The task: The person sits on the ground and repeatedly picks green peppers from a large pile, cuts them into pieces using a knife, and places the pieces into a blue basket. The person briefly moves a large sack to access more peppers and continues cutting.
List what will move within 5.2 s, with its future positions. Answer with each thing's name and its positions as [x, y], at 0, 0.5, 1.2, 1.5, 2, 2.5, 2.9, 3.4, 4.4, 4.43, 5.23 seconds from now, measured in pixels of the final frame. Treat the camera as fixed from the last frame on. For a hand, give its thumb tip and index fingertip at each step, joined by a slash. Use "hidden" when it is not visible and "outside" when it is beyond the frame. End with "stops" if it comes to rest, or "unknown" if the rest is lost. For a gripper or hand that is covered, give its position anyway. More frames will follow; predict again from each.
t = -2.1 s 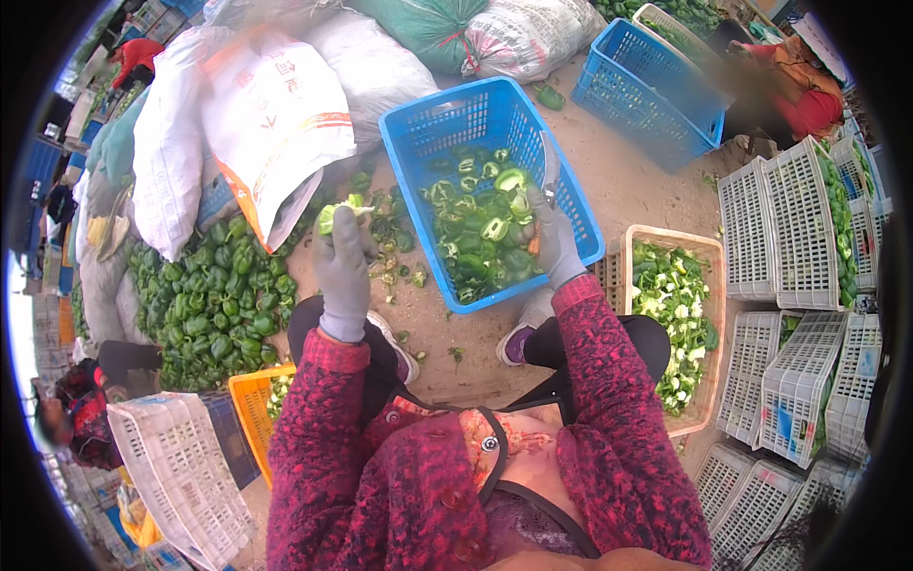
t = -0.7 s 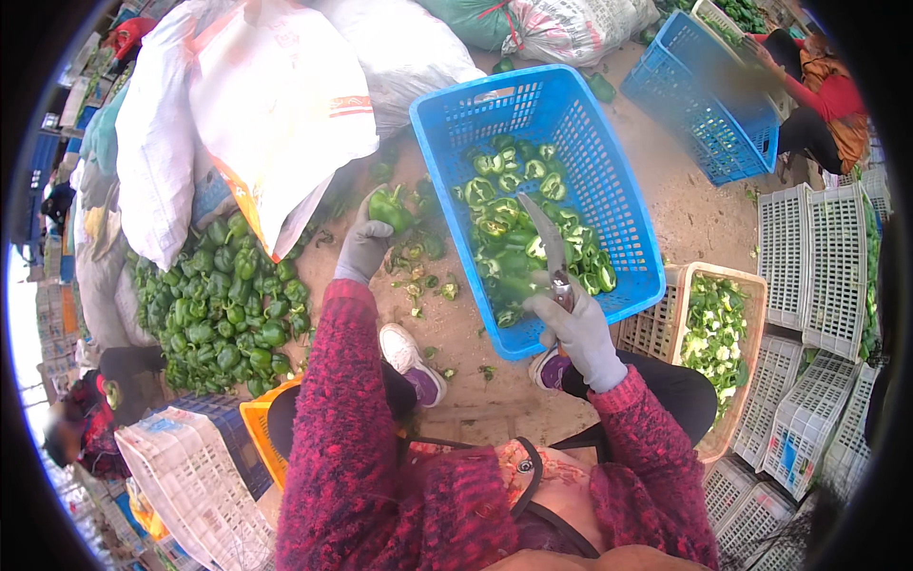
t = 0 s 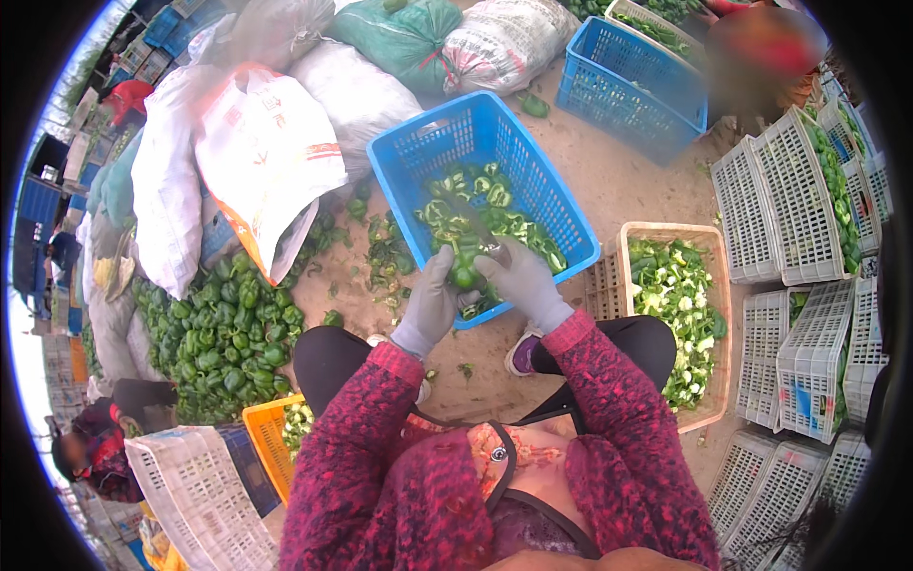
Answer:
curved knife with wooden handle: [482, 233] [473, 262] [465, 257] [495, 233] [497, 226] [526, 217] [476, 238] [474, 239] [751, 286] [749, 278] [420, 232]
green bell pepper: [462, 267] [440, 242] [450, 254] [473, 262] [481, 258] [467, 239] [476, 251] [479, 256] hidden hidden hidden
green bell pepper: hidden hidden hidden hidden hidden hidden hidden hidden [272, 330] [277, 327] [329, 241]
left hand: [438, 245]/[471, 247] [428, 225]/[439, 226] [433, 233]/[454, 238] [462, 240]/[464, 245] [464, 249]/[474, 252] [436, 233]/[467, 233] [474, 257]/[480, 234] [481, 238]/[493, 247] [254, 305]/[261, 301] [271, 311]/[276, 310] [317, 251]/[329, 228]
right hand: [478, 266]/[488, 249] [477, 282]/[485, 261] [469, 281]/[478, 280] [474, 259]/[491, 241] [496, 255]/[488, 255] [514, 237]/[506, 239] [476, 269]/[483, 238] [480, 263]/[490, 253] [727, 299]/[725, 299] [728, 286]/[725, 286] [430, 261]/[433, 258]

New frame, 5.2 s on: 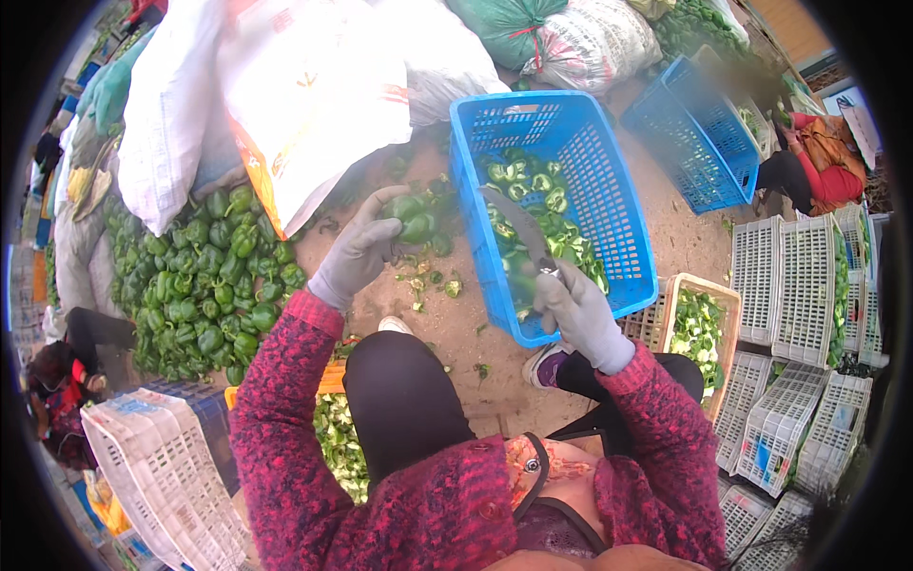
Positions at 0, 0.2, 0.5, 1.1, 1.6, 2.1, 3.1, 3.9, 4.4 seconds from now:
curved knife with wooden handle: [535, 243] [552, 256] [577, 301] [556, 265] [615, 246] [601, 252] [588, 270] [593, 268] [617, 264]
green bell pepper: [412, 218] [531, 236] [582, 280] [561, 260] [564, 261] [584, 268] [576, 294] [567, 300] [567, 291]
left hand: [390, 227]/[405, 197] [493, 240]/[518, 185] [578, 263]/[554, 217] [554, 240]/[538, 211] [549, 233]/[555, 220] [579, 237]/[582, 211] [572, 259]/[568, 271] [564, 263]/[561, 263] [555, 261]/[576, 280]
right hand: [546, 283]/[537, 274] [553, 300]/[549, 273] [571, 319]/[578, 288] [554, 290]/[562, 283] [598, 264]/[587, 254] [588, 265]/[583, 243] [584, 294]/[572, 290] [581, 294]/[575, 274] [600, 291]/[589, 278]

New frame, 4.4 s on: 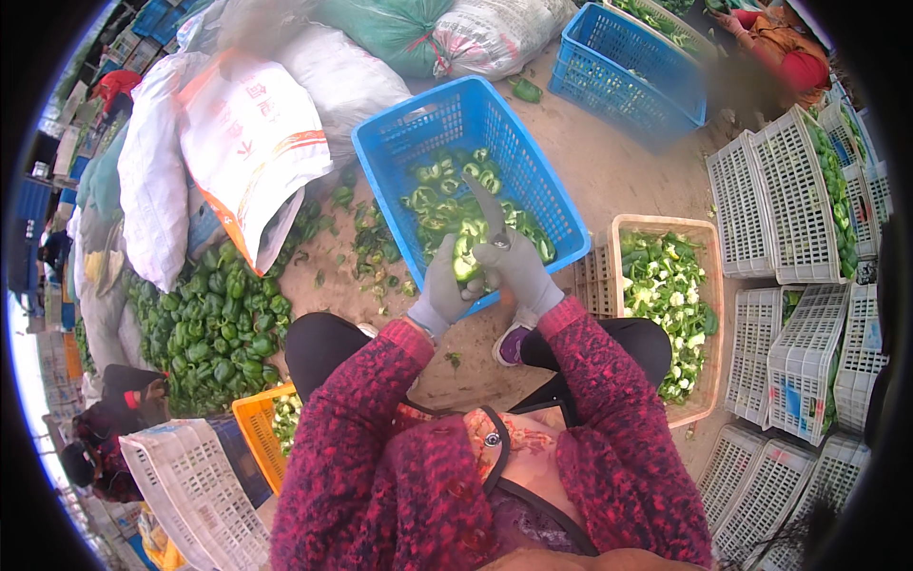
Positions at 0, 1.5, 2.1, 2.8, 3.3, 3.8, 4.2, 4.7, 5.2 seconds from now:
curved knife with wooden handle: [494, 221] [489, 238] [470, 236] [464, 223] [442, 256] [511, 191] [501, 212] [512, 201] [512, 201]
white and orange woven sack: [253, 148] [253, 148] [265, 180] [250, 143] [245, 153] [266, 166] [274, 198] [271, 171] [271, 171]
left hand: [451, 236]/[477, 249] [309, 288]/[307, 284] [375, 291]/[375, 282] [284, 203]/[282, 196] [296, 220]/[291, 217] [297, 254]/[304, 245] [287, 265]/[300, 253] [259, 401]/[274, 401] [243, 417]/[260, 420]
right hand: [474, 251]/[475, 243] [488, 254]/[496, 253] [464, 254]/[475, 254] [470, 247]/[472, 246] [451, 293]/[450, 276] [510, 202]/[514, 197] [514, 231]/[516, 212] [473, 238]/[474, 225] [353, 234]/[386, 233]

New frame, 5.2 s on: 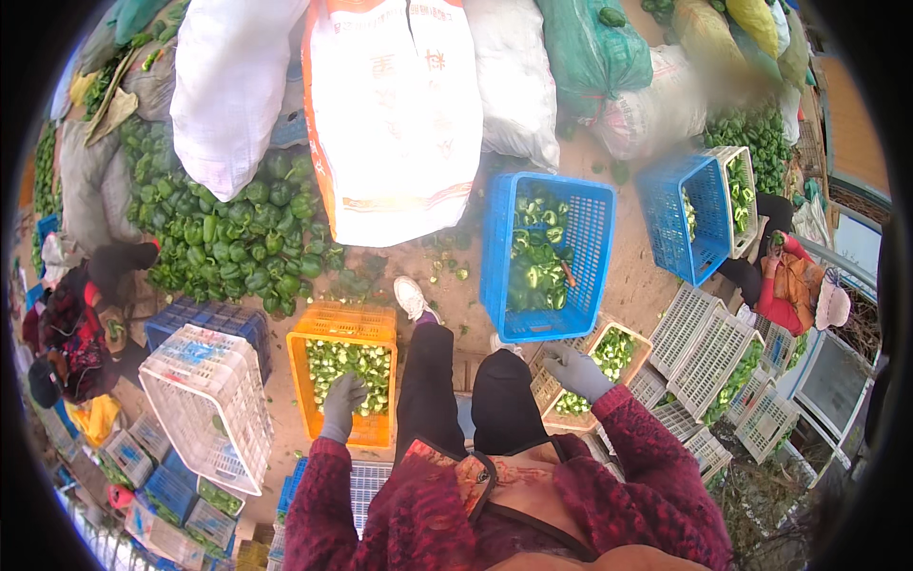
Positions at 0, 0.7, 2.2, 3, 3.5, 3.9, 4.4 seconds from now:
white and orange woven sack: [395, 121] [395, 121] [410, 115] [423, 98] [443, 53] [404, 36] [384, 68]
left hand: [348, 379]/[353, 376] [339, 363]/[344, 361] [376, 58]/[338, 15] [321, 48]/[329, 56] [190, 0]/outside unknown
right hand: [544, 362]/[544, 347] [487, 132]/[486, 133] [436, 167]/[432, 168] [534, 38]/[519, 43] outside outside outside

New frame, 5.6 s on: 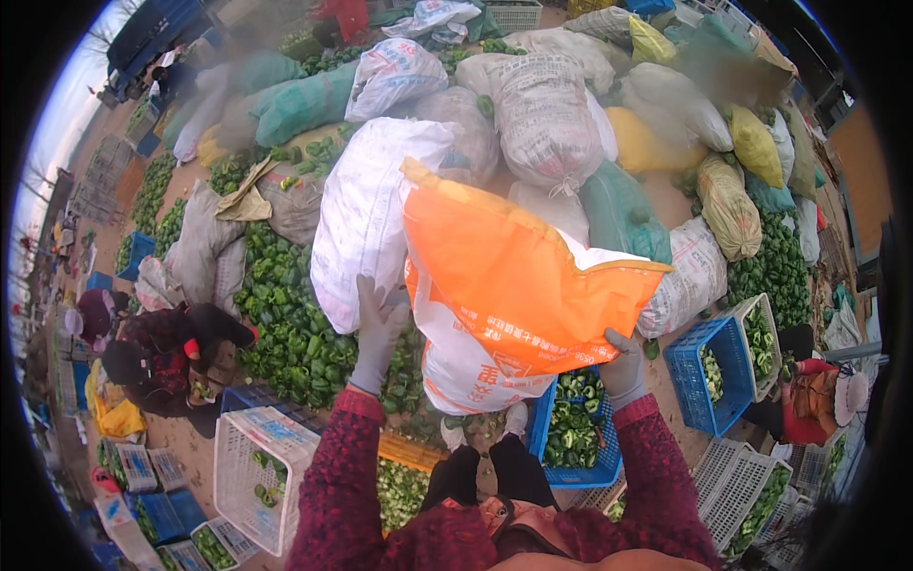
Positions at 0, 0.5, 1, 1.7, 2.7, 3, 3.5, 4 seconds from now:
white and orange woven sack: [514, 300] [543, 303] [565, 311] [540, 305] [536, 343] [534, 348] [639, 314] [706, 318]
left hand: [407, 306]/[359, 278] [497, 260]/[487, 254] [446, 295]/[452, 271] [390, 280]/[405, 268] [344, 167]/[359, 141] [308, 107]/[346, 111] [345, 20]/outside [762, 380]/[783, 351]
right hand: [610, 333]/[606, 313] [644, 362]/[647, 343] [662, 392]/[661, 355] [696, 404]/[684, 344] [757, 298]/[758, 261] [761, 276]/[762, 222] [842, 327]/[859, 283] [571, 406]/[633, 378]

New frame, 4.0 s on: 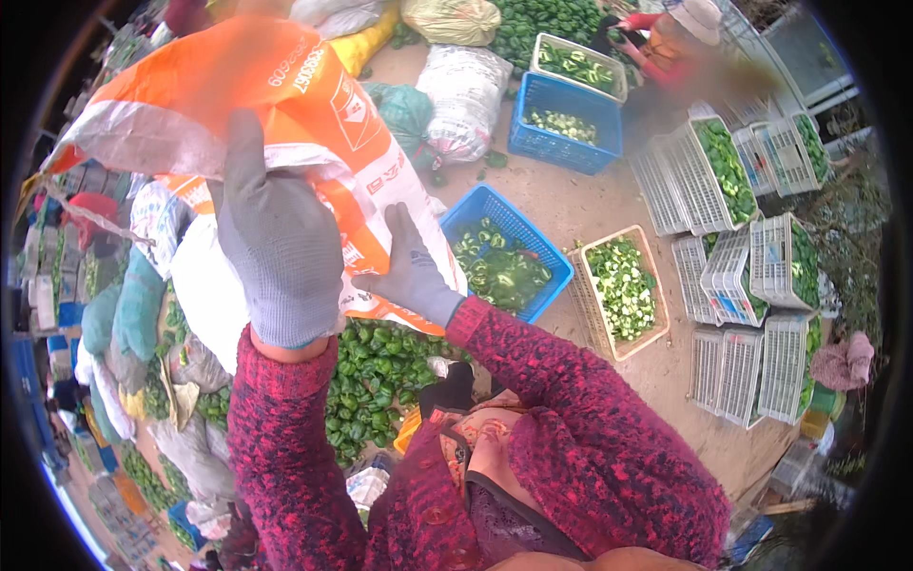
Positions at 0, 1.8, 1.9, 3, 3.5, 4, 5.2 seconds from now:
white and orange woven sack: [307, 150] [704, 473] [706, 473] [705, 456] [698, 441] [733, 535] hidden
left hand: [272, 157]/[275, 120] [251, 282]/[250, 281] [266, 326]/[265, 325] [439, 281]/[437, 281] [545, 360]/[541, 362] [598, 350]/[591, 352] [449, 405]/[445, 400]
right hand: [369, 280]/[396, 213] [731, 474]/[730, 482] [736, 469]/[735, 478] [717, 485]/[718, 484] [721, 464]/[716, 465] [769, 544]/[770, 555] [594, 365]/[586, 354]

